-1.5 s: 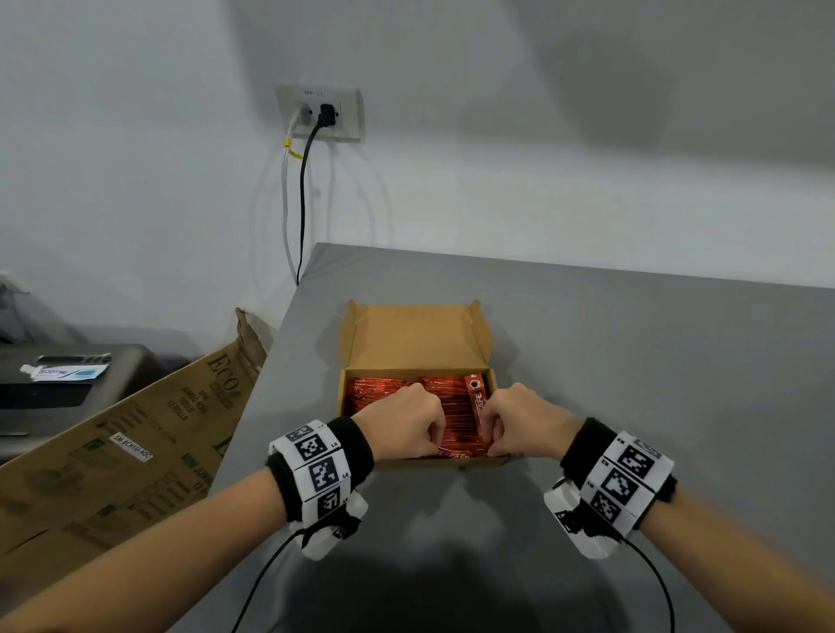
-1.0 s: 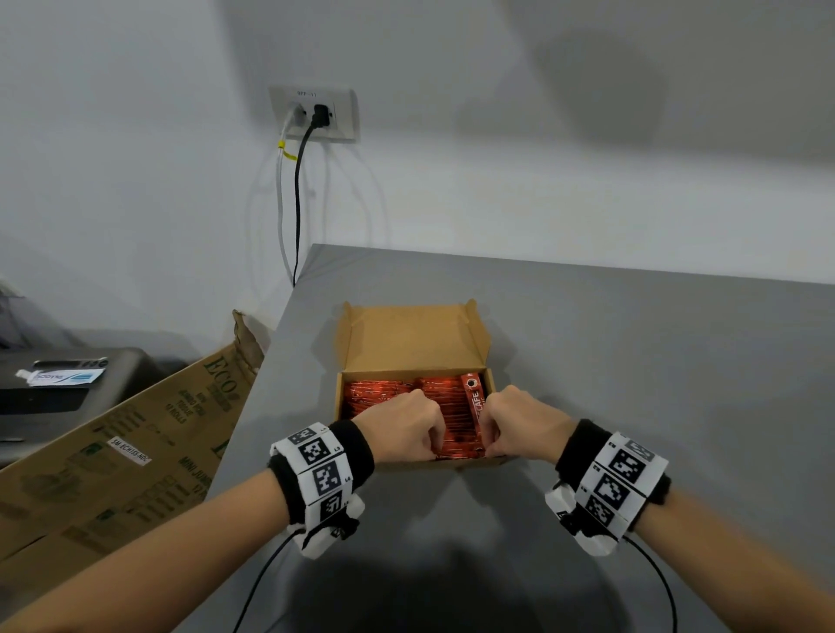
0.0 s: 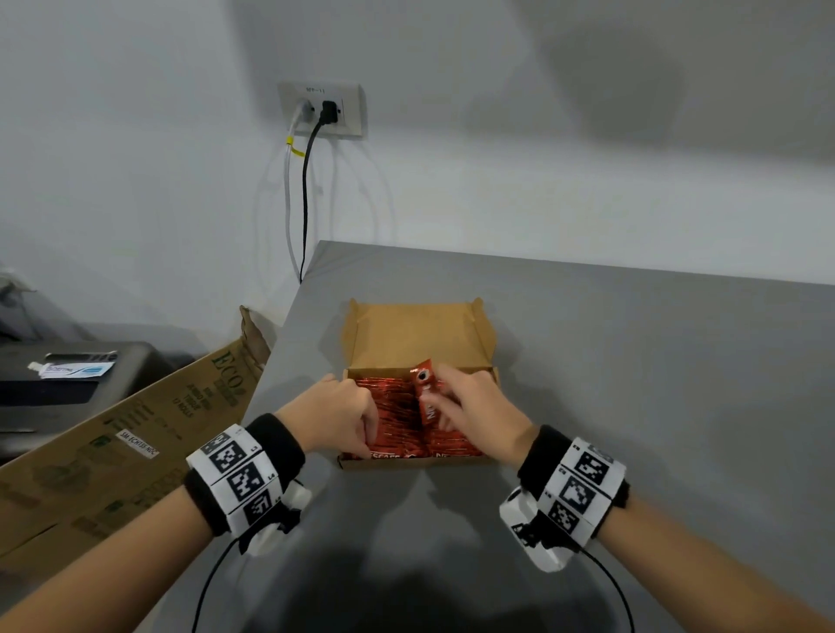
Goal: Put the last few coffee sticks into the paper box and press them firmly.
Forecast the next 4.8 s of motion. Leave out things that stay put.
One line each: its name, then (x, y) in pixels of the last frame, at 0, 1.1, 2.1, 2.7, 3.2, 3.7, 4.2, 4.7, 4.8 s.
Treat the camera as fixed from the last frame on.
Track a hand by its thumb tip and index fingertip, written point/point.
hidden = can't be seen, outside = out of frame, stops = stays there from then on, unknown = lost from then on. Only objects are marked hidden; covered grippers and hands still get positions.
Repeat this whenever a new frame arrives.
brown paper box of coffee sticks: (420, 385) (418, 386) (421, 389) (426, 381) (427, 382) (435, 376) stops
left hand: (380, 447)/(374, 439) (373, 453)/(373, 455) (385, 459)/(387, 454) (407, 449)/(409, 442) (400, 464)/(405, 437) (426, 435)/(402, 387) (454, 419)/(452, 367) (427, 370)/(446, 358) (429, 374)/(448, 353)
right hand: (422, 394)/(425, 395) (402, 438)/(396, 434) (478, 425)/(476, 419) (460, 451)/(456, 449) (461, 448)/(459, 448) (435, 458)/(456, 411) (448, 414)/(463, 370) (485, 389)/(485, 387) (492, 376)/(491, 376)

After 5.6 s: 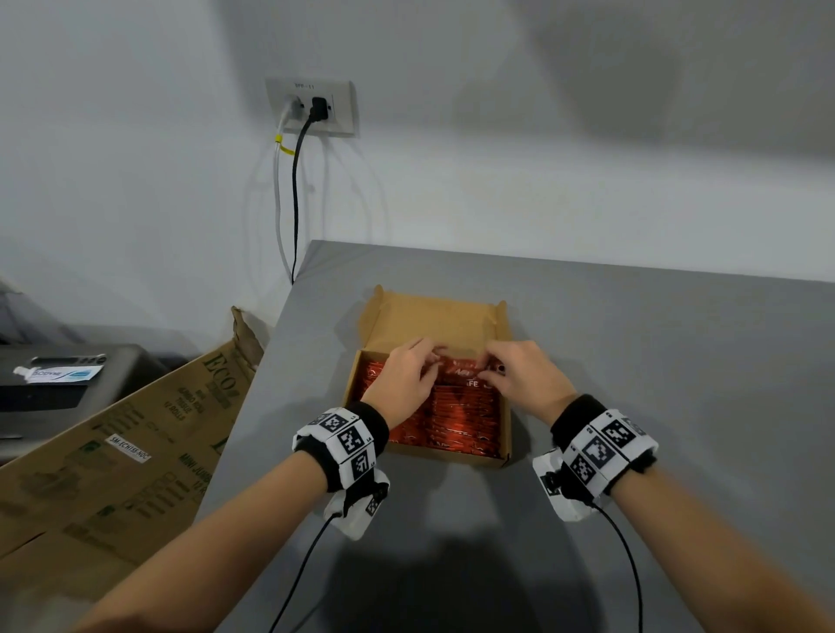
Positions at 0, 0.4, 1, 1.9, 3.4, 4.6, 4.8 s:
red Nescafe coffee stick: (463, 371) (472, 357) (461, 361) (479, 362) (471, 366) (472, 377) (473, 375)
left hand: (433, 362)/(446, 353) (463, 393)/(454, 360) (463, 401)/(453, 369) (466, 402)/(453, 369) (450, 371)/(455, 360) (445, 387)/(447, 380) (440, 373)/(452, 362)
right hand: (479, 371)/(477, 359) (481, 356)/(474, 348) (475, 361)/(464, 356) (489, 363)/(480, 358) (482, 363)/(481, 368) (495, 391)/(495, 388) (496, 395)/(493, 390)

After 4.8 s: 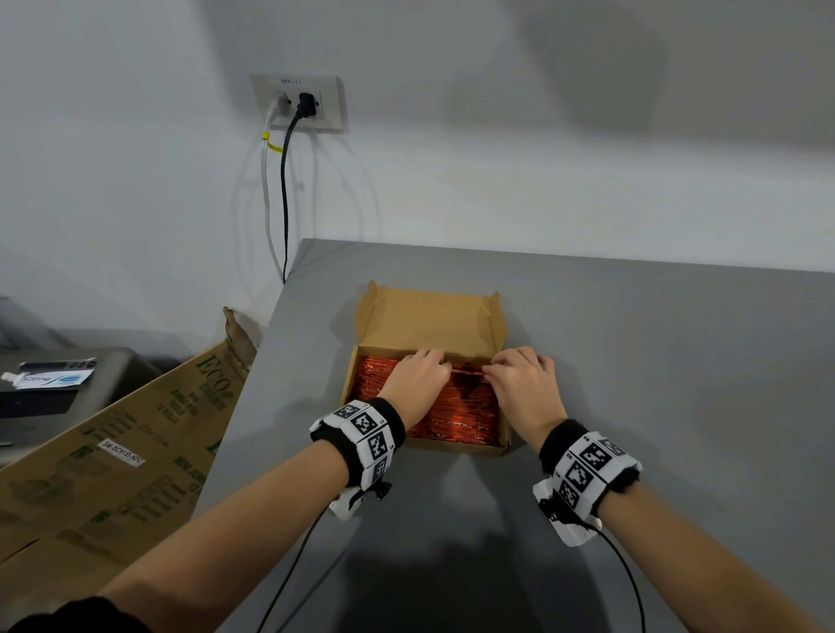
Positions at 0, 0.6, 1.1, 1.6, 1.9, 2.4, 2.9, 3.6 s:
brown paper box of coffee sticks: (427, 368) (427, 368) (427, 368) (427, 368) (427, 368) (427, 368) (429, 367) (433, 351)
left hand: (434, 370)/(446, 358) (437, 360)/(443, 362) (431, 363)/(433, 371) (421, 400)/(436, 388) (424, 387)/(435, 385) (435, 385)/(435, 384) (410, 418)/(383, 349) (393, 420)/(376, 344)
right hand: (491, 391)/(488, 386) (483, 365)/(487, 368) (488, 365)/(486, 368) (484, 415)/(477, 387) (488, 430)/(482, 399) (461, 403)/(465, 377) (471, 428)/(486, 373) (488, 381)/(505, 343)

